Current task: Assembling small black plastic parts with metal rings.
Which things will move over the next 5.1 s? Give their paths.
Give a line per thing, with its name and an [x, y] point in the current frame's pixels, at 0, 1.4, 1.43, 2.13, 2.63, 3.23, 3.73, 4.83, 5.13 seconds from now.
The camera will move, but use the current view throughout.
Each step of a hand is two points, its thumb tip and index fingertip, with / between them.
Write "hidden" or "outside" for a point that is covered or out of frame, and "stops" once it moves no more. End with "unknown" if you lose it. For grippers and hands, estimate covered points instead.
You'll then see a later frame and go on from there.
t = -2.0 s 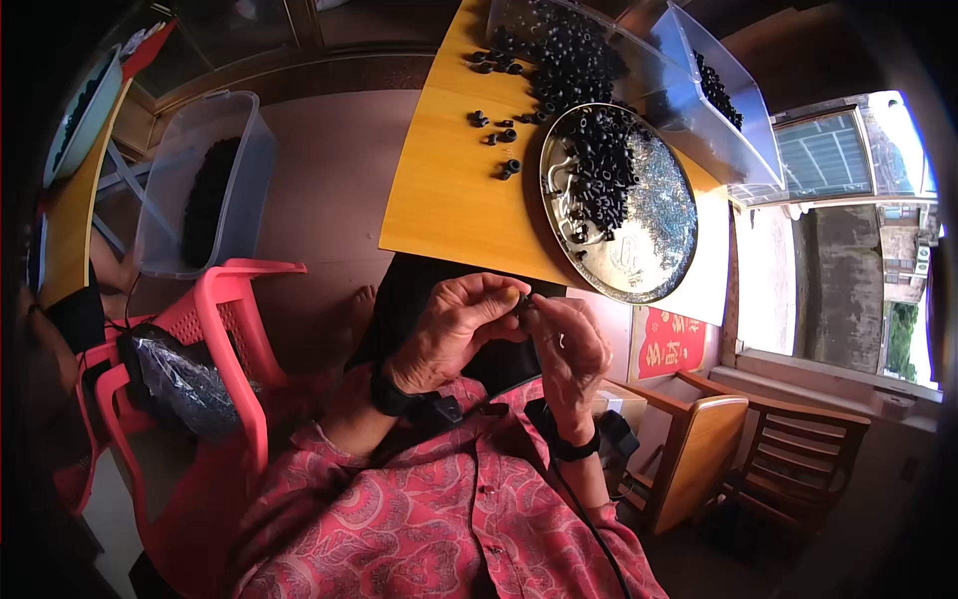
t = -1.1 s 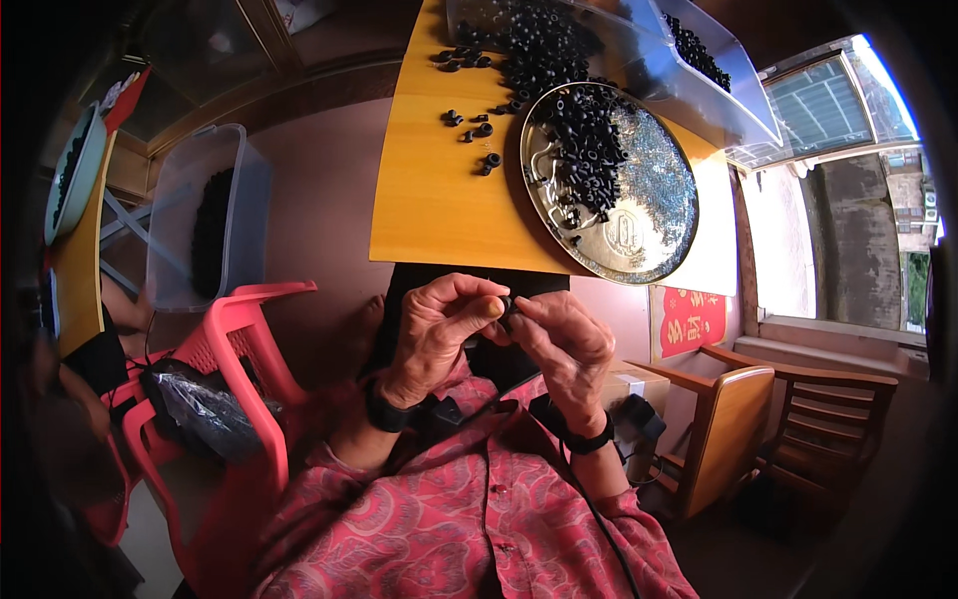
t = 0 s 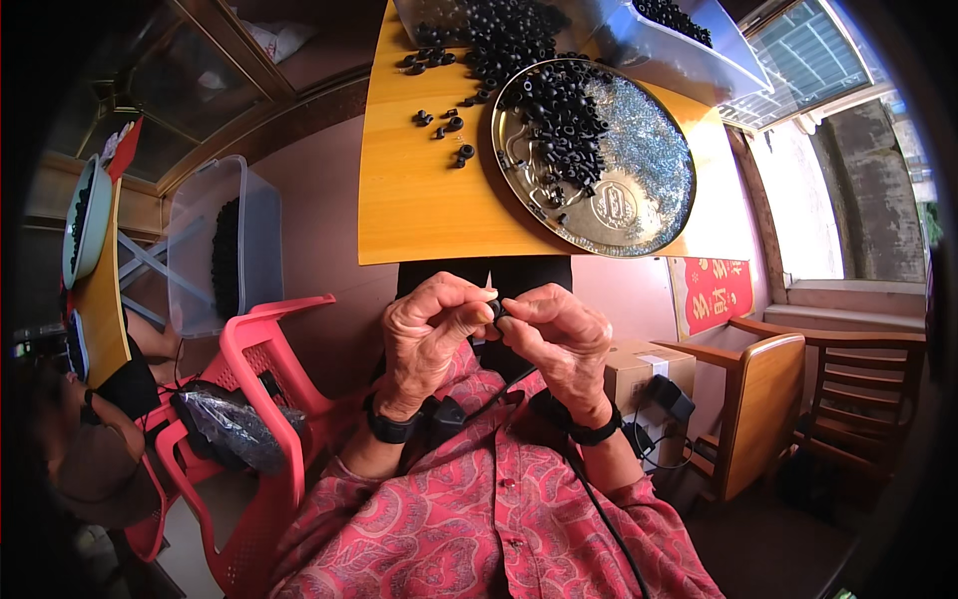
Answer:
small black plastic part: [495, 308] hidden hidden [490, 252] [472, 248] [479, 255] [486, 261] [472, 267] [473, 274]
thin pointed pick: [489, 280] hidden hidden hidden [524, 211] hidden hidden hidden hidden
left hand: [487, 310]/[488, 297] [455, 247]/[459, 238] [456, 246]/[459, 236] [468, 246]/[484, 236] [456, 246]/[468, 235] [484, 262]/[491, 246] [469, 255]/[482, 242] [452, 266]/[469, 249] [453, 273]/[470, 257]
right hand: [510, 325]/[509, 310] [475, 258]/[478, 246] [475, 256]/[478, 243] [504, 264]/[510, 247] [533, 233]/[539, 221] [498, 268]/[488, 254] [523, 264]/[514, 253] [515, 293]/[512, 282] [525, 290]/[519, 281]

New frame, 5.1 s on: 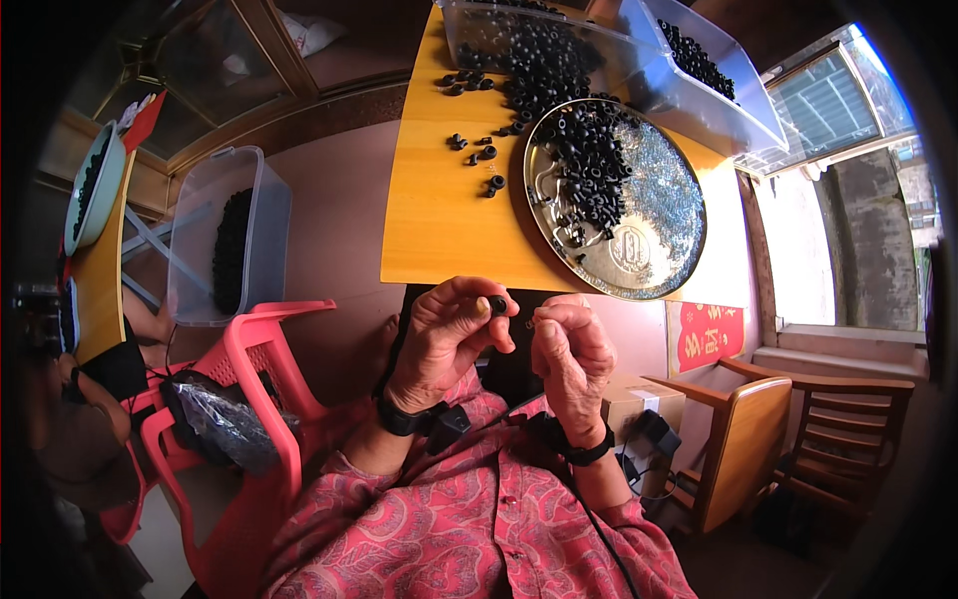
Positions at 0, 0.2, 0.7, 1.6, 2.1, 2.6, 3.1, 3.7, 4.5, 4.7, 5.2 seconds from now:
small black plastic part: [497, 305] [501, 310] [516, 315] [509, 320] [511, 313] [500, 300] [500, 298] [507, 293] [519, 301] stops
tiny metal ring: hidden hidden hidden hidden hidden hidden hidden [551, 267] [530, 300] [529, 300] hidden
left hand: [478, 303]/[496, 288] [482, 307]/[500, 292] [497, 314]/[510, 298] [493, 313]/[509, 302] [493, 308]/[511, 299] [485, 294]/[500, 289] [482, 291]/[499, 283] [487, 287]/[506, 279] [498, 297]/[518, 286] stops
right hand: [545, 326]/[540, 317] [545, 326]/[543, 315] [534, 319]/[532, 304] [521, 329]/[524, 314] [521, 313]/[523, 310] [579, 263]/[581, 258] [561, 223]/[551, 201] [563, 269]/[554, 250] [542, 311]/[541, 293] stops

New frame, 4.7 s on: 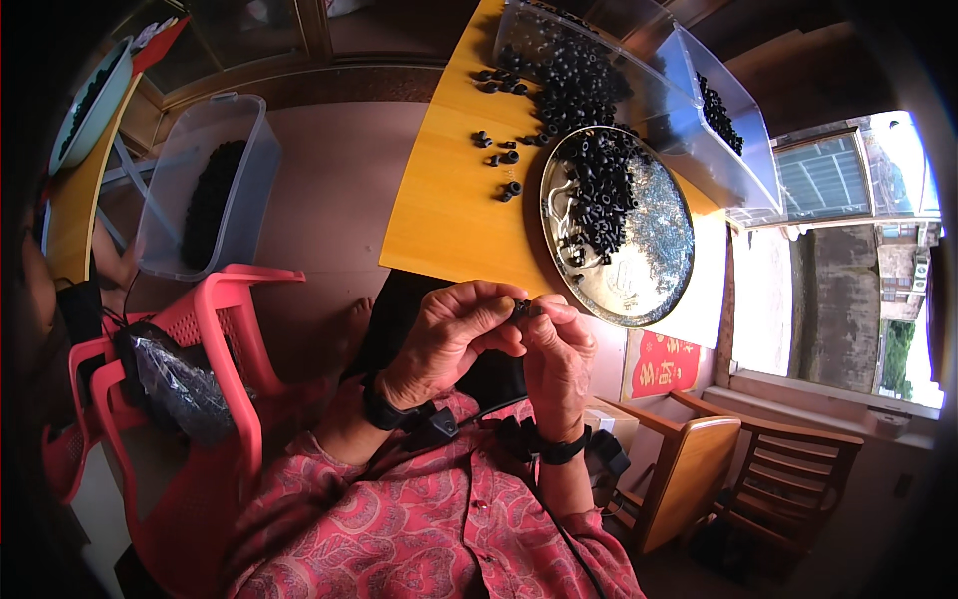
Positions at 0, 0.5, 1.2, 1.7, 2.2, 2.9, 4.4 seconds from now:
small black plastic part: [521, 310] [521, 309] [518, 312] [514, 320] hidden hidden [504, 340]
left hand: [502, 302]/[521, 294] [502, 300]/[521, 292] [500, 307]/[517, 297] [501, 313]/[512, 304] [498, 318]/[506, 309] [501, 331]/[506, 319] [488, 332]/[490, 319]
right hand: [537, 324]/[541, 309] [534, 323]/[539, 307] [526, 322]/[535, 309] [520, 329]/[532, 318] [512, 333]/[519, 319] [505, 344]/[510, 325] [491, 360]/[506, 323]

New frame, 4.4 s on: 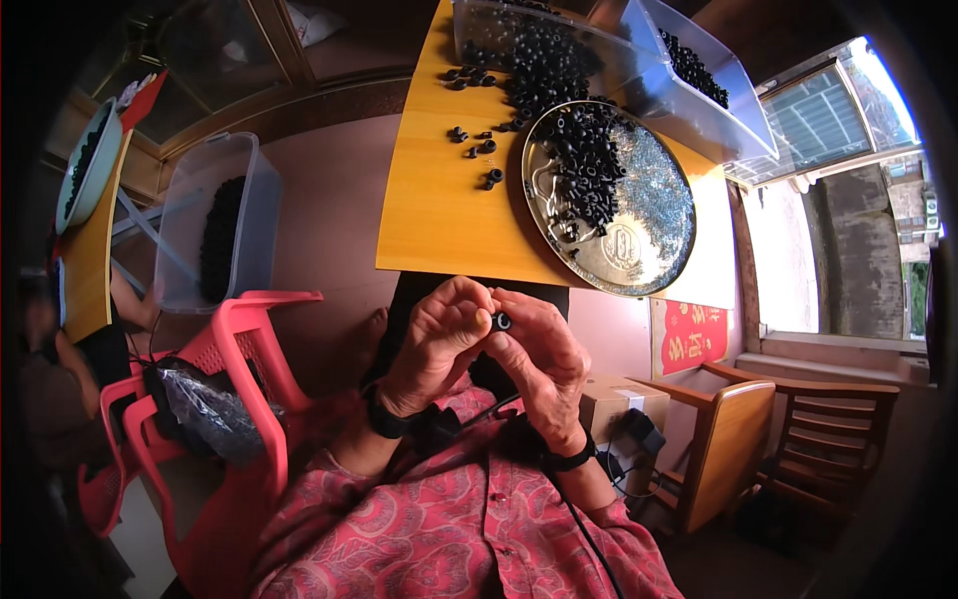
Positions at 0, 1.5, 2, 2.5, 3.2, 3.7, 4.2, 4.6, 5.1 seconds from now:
left hand: [484, 316]/[485, 304] [484, 308]/[492, 303] [475, 311]/[503, 292] [485, 302]/[500, 285] [485, 306]/[490, 304] [488, 310]/[494, 300] [486, 317]/[506, 294] [489, 322]/[506, 299] [480, 305]/[494, 284]
right hand: [492, 343]/[502, 305] [506, 334]/[517, 301] [519, 333]/[524, 298] [512, 326]/[513, 293] [508, 323]/[517, 303] [506, 331]/[514, 304] [477, 324]/[508, 284] [472, 321]/[503, 291] [501, 327]/[506, 295]

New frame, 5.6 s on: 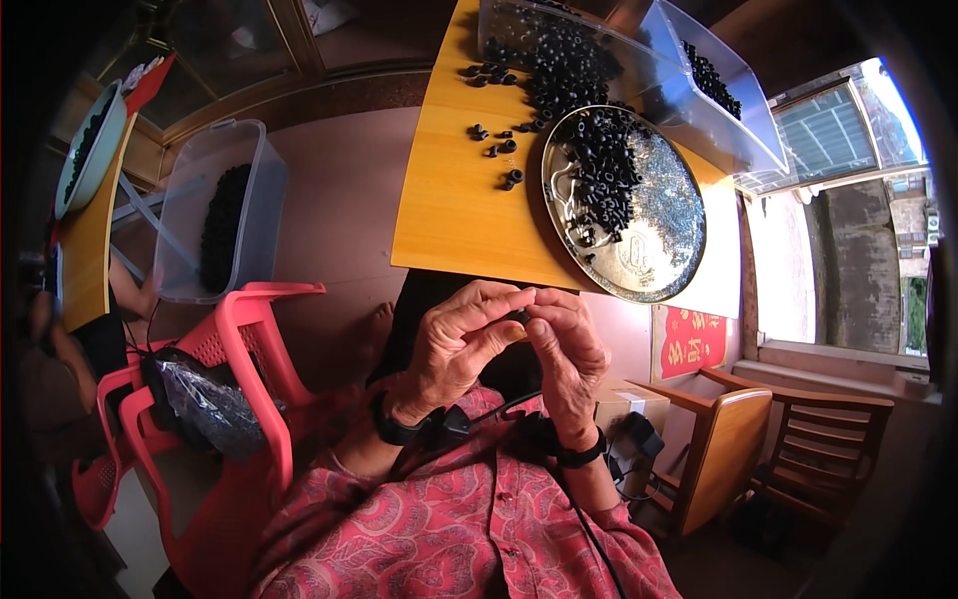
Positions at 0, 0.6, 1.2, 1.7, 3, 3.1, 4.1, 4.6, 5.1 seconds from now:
small black plastic part: [522, 317] [527, 325] [527, 295] hidden hidden hidden hidden [571, 240] [565, 250]
left hand: [516, 327]/[530, 296] [525, 340]/[525, 311] [515, 286]/[523, 269] [532, 232]/[541, 217] [554, 213]/[566, 200] [552, 211]/[566, 200] [557, 200]/[566, 184] [565, 246]/[574, 225] [553, 247]/[565, 237]
right hand: [531, 325]/[530, 310] [538, 331]/[533, 321] [536, 306]/[535, 299] [560, 283]/[567, 269] [573, 212]/[578, 206] [572, 211]/[577, 207] [579, 233]/[587, 216] [577, 254]/[576, 240] [576, 263]/[571, 261]

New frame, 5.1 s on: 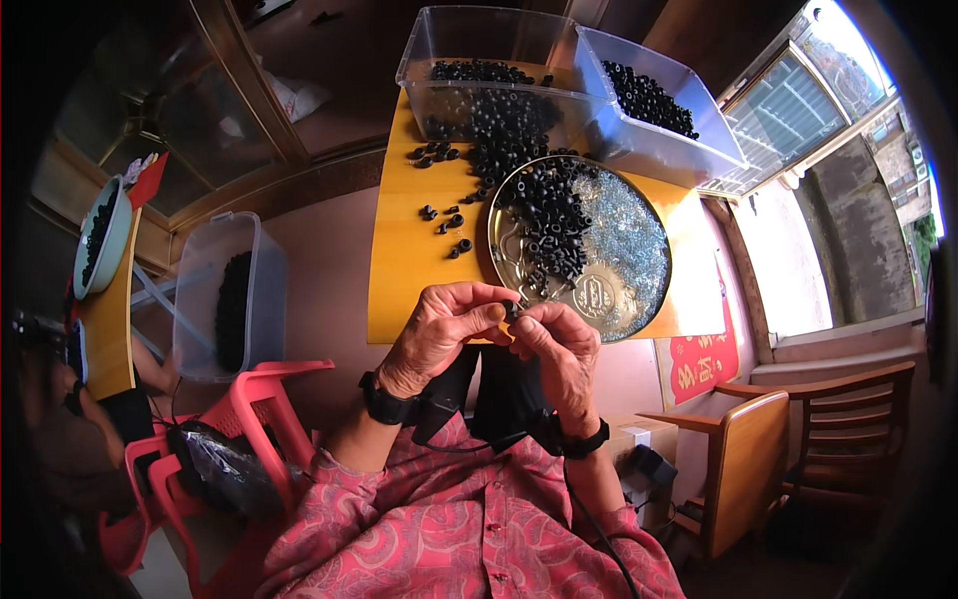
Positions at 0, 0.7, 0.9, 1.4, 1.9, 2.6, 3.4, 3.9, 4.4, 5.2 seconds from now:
small black plastic part: [463, 246] [463, 246] [463, 246] [463, 246] [463, 246] [463, 246] [463, 246] [463, 246] [470, 255] [486, 283]
thin pointed pick: hidden hidden [529, 311] hidden hidden hidden hidden hidden [511, 325] [506, 322]
left hand: [498, 312]/[512, 299] [474, 90]/[481, 96] [462, 89]/[467, 96] [452, 252]/[448, 250] [458, 249]/[456, 244] [457, 237]/[451, 236] [496, 316]/[501, 332] [498, 310]/[500, 327] [473, 259]/[467, 255] [473, 277]/[492, 262]
right hand: [523, 322]/[520, 321] [538, 324]/[541, 320] [537, 323]/[542, 318] [533, 323]/[536, 318] [532, 325]/[536, 319] [530, 326]/[533, 319] [509, 334]/[509, 319] [510, 332]/[512, 326] [514, 335]/[513, 329] [511, 341]/[517, 333]

